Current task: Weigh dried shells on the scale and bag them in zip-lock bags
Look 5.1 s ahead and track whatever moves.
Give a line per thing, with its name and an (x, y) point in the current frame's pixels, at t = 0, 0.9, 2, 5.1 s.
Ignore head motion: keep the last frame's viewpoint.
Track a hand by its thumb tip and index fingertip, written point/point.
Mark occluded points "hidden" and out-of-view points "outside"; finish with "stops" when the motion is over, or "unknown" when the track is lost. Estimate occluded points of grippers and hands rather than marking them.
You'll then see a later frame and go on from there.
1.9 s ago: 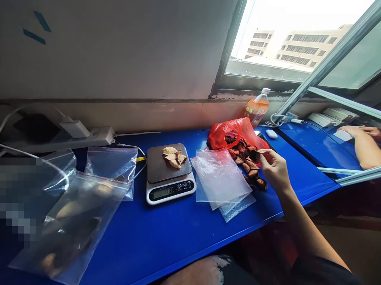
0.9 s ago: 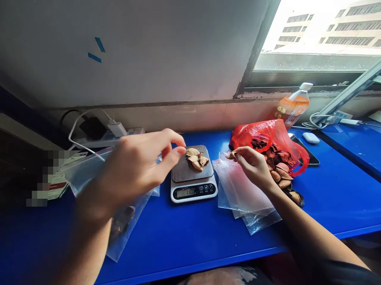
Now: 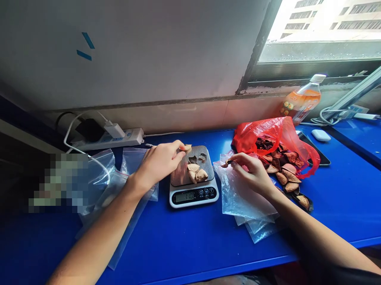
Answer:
dried shell piece with dark rind: (226, 164) (191, 151) (193, 155) (193, 155)
small pale shell piece: (186, 148) (166, 133) (240, 153) hidden
left hand: (182, 155)/(184, 153) (161, 135)/(166, 126) (185, 152)/(190, 141) (250, 171)/(257, 173)
right hand: (232, 164)/(229, 163) (195, 146)/(192, 147) (244, 161)/(243, 157) unknown

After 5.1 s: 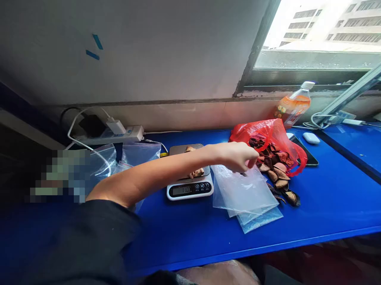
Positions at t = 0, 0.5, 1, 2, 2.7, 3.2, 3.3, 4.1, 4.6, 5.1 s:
pale lobed dried shell: (197, 173) (197, 173) (197, 173) (197, 173) (197, 173) (197, 173) (197, 173) (192, 171) (197, 160) (177, 181)
clear zip-lock bag: (241, 186) (241, 186) (238, 181) (147, 241) (135, 229) (145, 237) (146, 235) (155, 233) (154, 232) (155, 236)
left hand: (242, 167)/(248, 169) (211, 165)/(224, 155) (139, 270)/(167, 229) (159, 205)/(164, 208) (131, 221)/(150, 202) (152, 204)/(164, 201) (151, 199)/(158, 203) (138, 207)/(130, 213) (142, 206)/(140, 212) (156, 204)/(159, 207)

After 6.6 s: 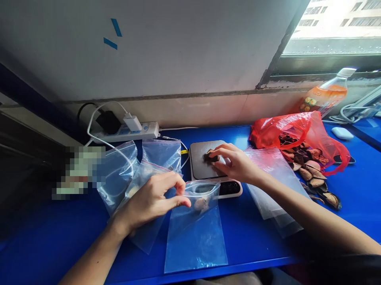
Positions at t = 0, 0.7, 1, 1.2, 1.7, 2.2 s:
dried shell piece with dark rind: (211, 156) (213, 161) (202, 170) (201, 172) (203, 169) (207, 205)
pale lobed dried shell: (201, 205) (202, 208) (202, 208) (203, 209) (200, 207) (203, 230)
dark dried shell piece: (207, 159) (212, 167) (207, 176) (209, 176) (202, 177) (202, 213)
clear zip-lock bag: (195, 226) (194, 231) (194, 231) (195, 233) (193, 230) (189, 236)
left hand: (191, 195)/(179, 200) (192, 196)/(181, 199) (190, 196)/(180, 198) (191, 198)/(180, 200) (192, 194)/(180, 198) (193, 193)/(187, 196)
right hand: (217, 162)/(210, 159) (215, 176)/(213, 178) (214, 174)/(212, 177) (215, 172)/(214, 175) (210, 173)/(206, 171) (212, 226)/(194, 198)

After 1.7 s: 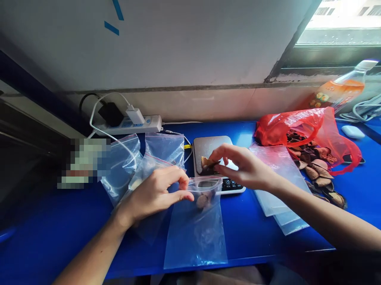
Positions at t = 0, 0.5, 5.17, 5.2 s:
dried shell piece with dark rind: (207, 164) (210, 200) hidden hidden
pale lobed dried shell: (204, 201) (206, 223) hidden hidden
dark dried shell piece: (206, 172) (207, 210) hidden hidden
clear zip-lock bag: (196, 223) (190, 226) (143, 177) (143, 177)
clear zip-lock bag: (279, 179) (279, 179) (269, 181) (269, 182)
left hand: (195, 188)/(184, 192) (196, 187)/(190, 190) outside/(298, 268) outside/(298, 268)
right hand: (215, 168)/(210, 166) (216, 221)/(197, 192) (260, 152)/(251, 148) (260, 151)/(250, 148)

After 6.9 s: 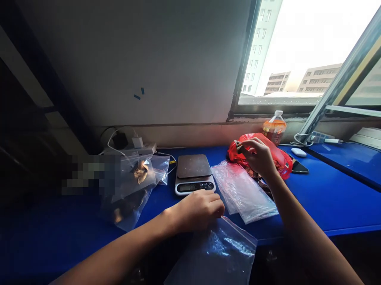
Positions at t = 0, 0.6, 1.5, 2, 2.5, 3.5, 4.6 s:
clear zip-lock bag: (217, 255) (224, 266) (219, 266) (219, 261) stops
large curled dried shell: (240, 147) (203, 164) (195, 164) stops
left hand: (221, 213)/(219, 218) (224, 223)/(227, 226) (220, 214)/(221, 218) (220, 216)/(219, 220) stops
right hand: (242, 149)/(240, 148) (203, 164)/(199, 165) unknown

